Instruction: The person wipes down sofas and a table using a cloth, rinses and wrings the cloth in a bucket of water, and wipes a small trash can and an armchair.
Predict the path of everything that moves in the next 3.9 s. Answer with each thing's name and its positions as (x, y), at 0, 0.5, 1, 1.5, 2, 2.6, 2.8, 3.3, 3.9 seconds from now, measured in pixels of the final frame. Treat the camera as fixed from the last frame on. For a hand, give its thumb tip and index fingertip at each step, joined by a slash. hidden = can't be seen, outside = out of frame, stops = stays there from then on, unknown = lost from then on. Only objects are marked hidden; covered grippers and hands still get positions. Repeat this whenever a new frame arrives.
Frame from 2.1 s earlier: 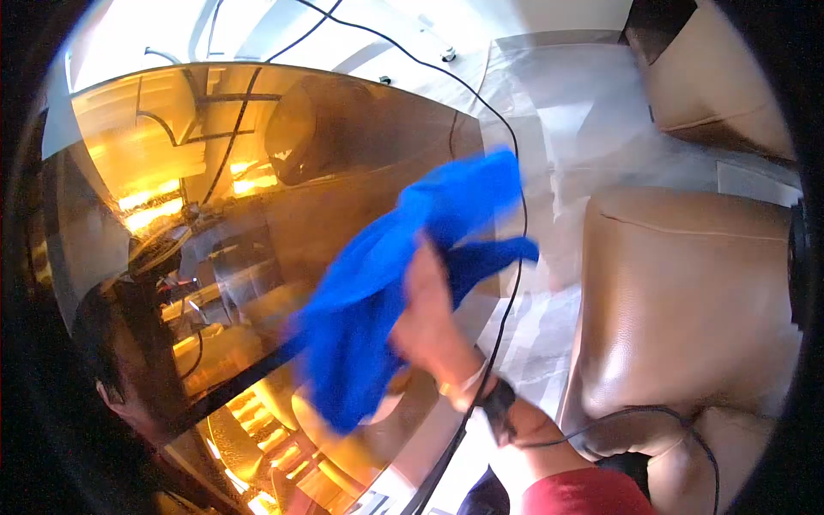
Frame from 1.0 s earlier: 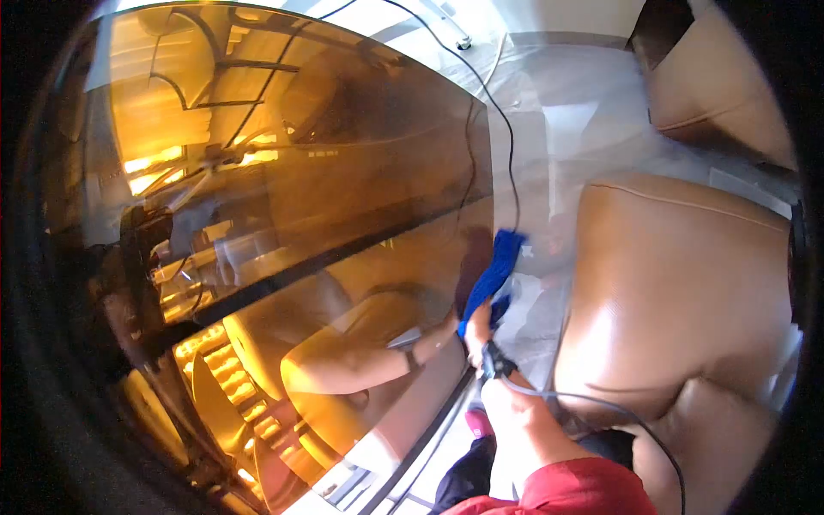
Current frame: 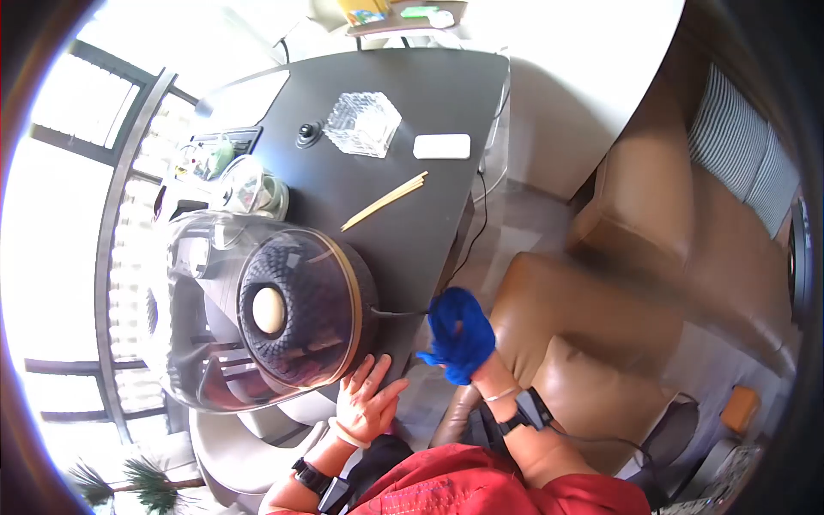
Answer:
blue cleaning cloth: (458, 335) (411, 283) (435, 357) (433, 336) (498, 387) (561, 421) (559, 440) (476, 480) (541, 423)
black power cord: (461, 267) (444, 281) (426, 296) (417, 291) (474, 334) (516, 416) (520, 462) (488, 394) (494, 437)
left hand: (392, 398)/(403, 383) (391, 403)/(396, 385) (423, 385)/(417, 355) (439, 365)/(438, 344) (471, 396)/(474, 383) (473, 433)/(487, 436) (442, 475)/(434, 465) outside/(415, 505) (345, 491)/(349, 471)
right hand: (470, 316)/(450, 321) (407, 318)/(397, 296) (421, 371)/(414, 327) (418, 340)/(416, 312) (485, 400)/(478, 388) (567, 429)/(577, 408) (551, 452)/(562, 427) (487, 496)/(489, 483) (551, 443)/(556, 436)

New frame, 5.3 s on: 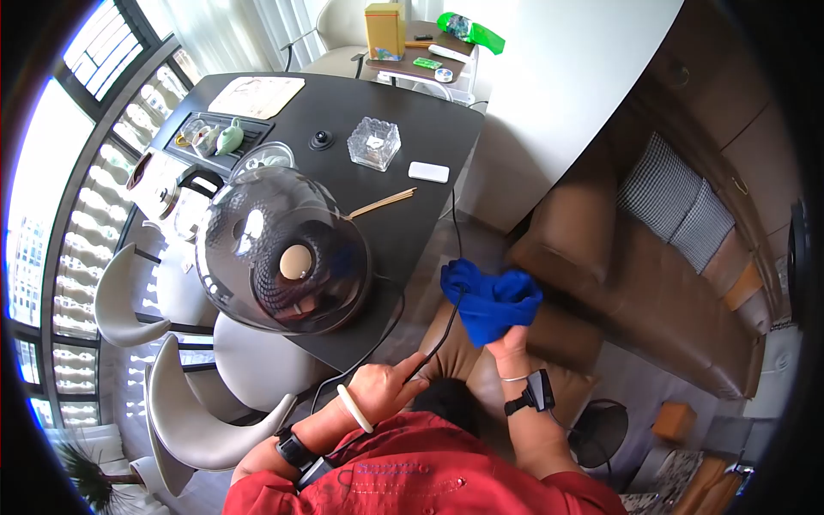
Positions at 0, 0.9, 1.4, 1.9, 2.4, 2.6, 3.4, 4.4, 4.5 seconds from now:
blue cleaning cloth: (493, 301) (425, 302) (394, 295) (464, 256) (526, 220) (517, 331) (396, 381) outside outside
black power cord: (438, 345) (429, 356) (427, 350) (418, 329) (409, 310) hidden hidden hidden hidden
left hand: (424, 383)/(422, 358) (417, 394)/(417, 380) (414, 396)/(412, 386) unknown
right hand: (507, 295)/(499, 286) (464, 277)/(454, 278) (456, 224)/(448, 227) unknown

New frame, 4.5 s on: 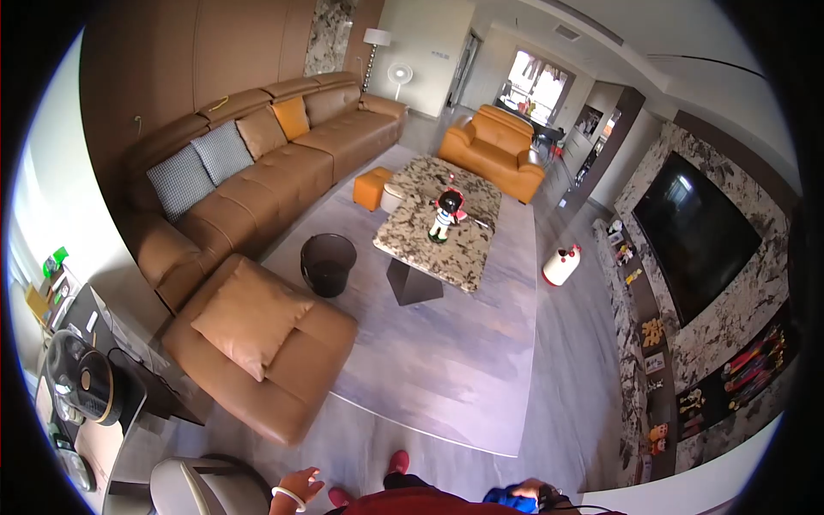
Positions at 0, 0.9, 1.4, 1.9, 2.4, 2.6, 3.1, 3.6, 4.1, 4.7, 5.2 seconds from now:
blue cleaning cloth: (509, 500) (491, 295) (363, 241) (326, 272) (326, 272) (326, 272) (336, 285) (323, 265) (327, 279) (328, 278) (320, 264)
left hand: (321, 484)/(315, 472) (358, 221)/(356, 204) (384, 238)/(383, 238) (322, 212)/(323, 216) (325, 229)/(322, 231) (328, 254)/(326, 257) (319, 265)/(320, 270) (324, 270)/(327, 271) (317, 276)/(320, 289) (323, 273)/(327, 280) (319, 272)/(324, 272)
right hand: (510, 495)/(516, 492) (506, 252)/(502, 252) (373, 189)/(373, 187) (348, 209)/(342, 210) (343, 236)/(335, 234) (335, 261)/(329, 254) (343, 285)/(341, 285) (320, 264)/(319, 264) (333, 279)/(332, 280) (325, 279)/(328, 281) (317, 261)/(317, 261)

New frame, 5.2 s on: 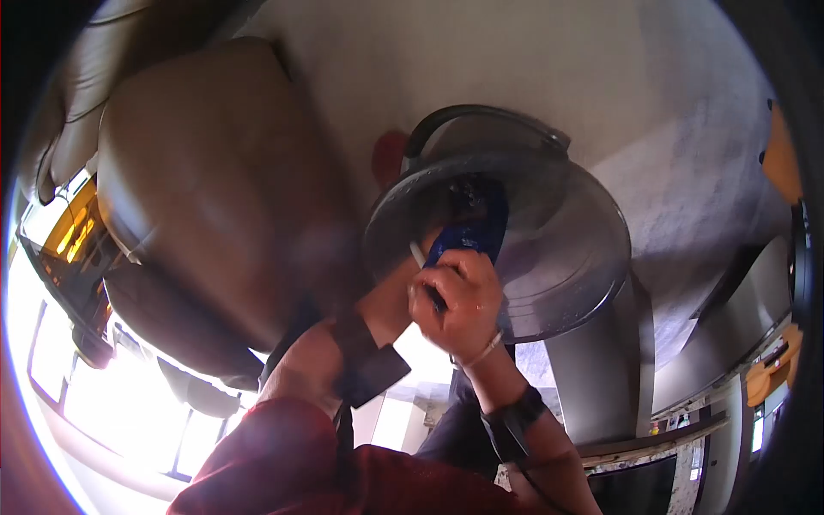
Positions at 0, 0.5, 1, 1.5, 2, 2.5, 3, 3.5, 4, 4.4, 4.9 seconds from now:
blue cleaning cloth: (471, 229) (485, 203) (485, 217) (480, 204) (509, 254) (498, 279) (523, 264) (540, 336) (499, 316) (488, 314) (473, 363)
left hand: (460, 210)/(482, 206) (482, 234)/(479, 198) (459, 234)/(465, 226) (460, 206)/(459, 209) (494, 262)/(501, 238) (496, 248)/(507, 251) (509, 252)/(509, 226) (519, 364)/(542, 357) (506, 365)/(514, 352) (480, 379)/(492, 371) (443, 329)/(476, 315)
right hand: (436, 267)/(443, 261) (497, 174)/(499, 164) (446, 270)/(450, 261) (480, 239)/(484, 224) (542, 220)/(533, 198) (499, 271)/(494, 239) (564, 253)/(549, 247) (542, 273)/(518, 270) (455, 291)/(464, 307) (478, 309)/(464, 313) (492, 378)/(494, 369)

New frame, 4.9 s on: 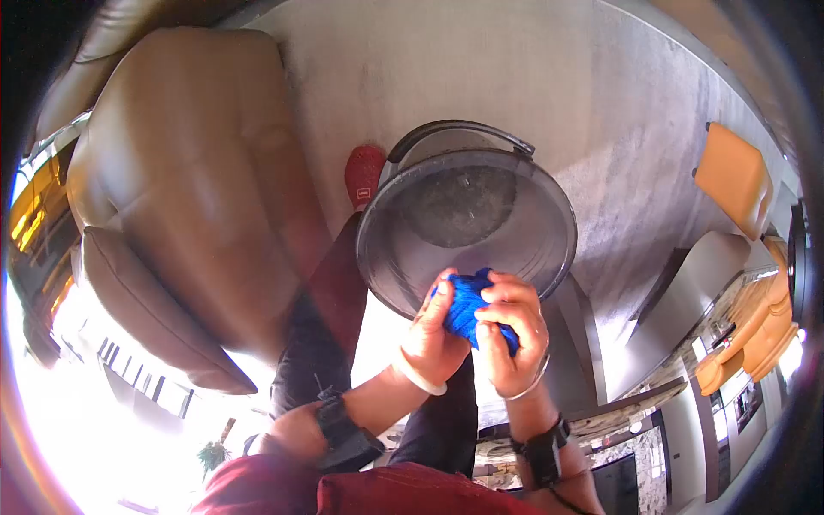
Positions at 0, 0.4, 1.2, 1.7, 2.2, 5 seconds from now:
blue cleaning cloth: (474, 309) (515, 359) (462, 342) (466, 366) (479, 394) hidden
left hand: (440, 290)/(464, 280) (516, 390)/(523, 391) (473, 390)/(482, 381) (479, 406)/(485, 400) (489, 438)/(495, 430) unknown
right hand: (490, 320)/(493, 310) (514, 304)/(495, 298) (436, 315)/(428, 320) (445, 333)/(438, 336) (452, 354)/(445, 358) unknown

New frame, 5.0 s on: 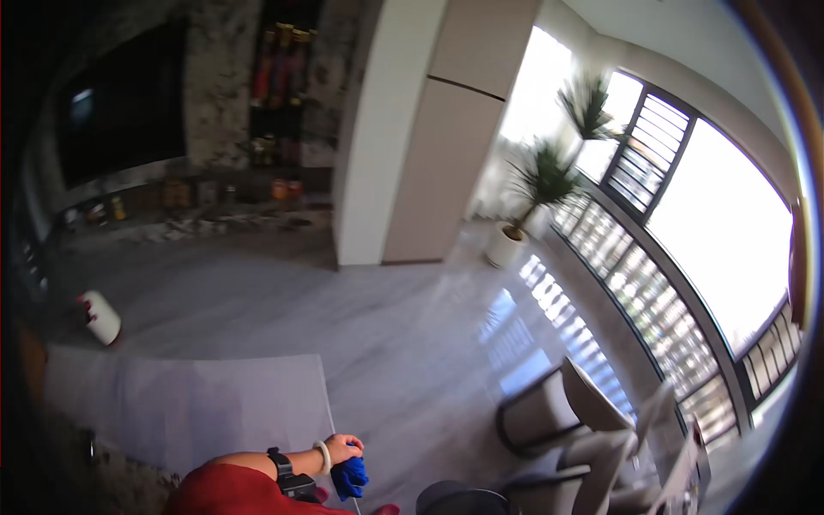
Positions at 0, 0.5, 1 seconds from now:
blue cleaning cloth: hidden (318, 512) (354, 501)

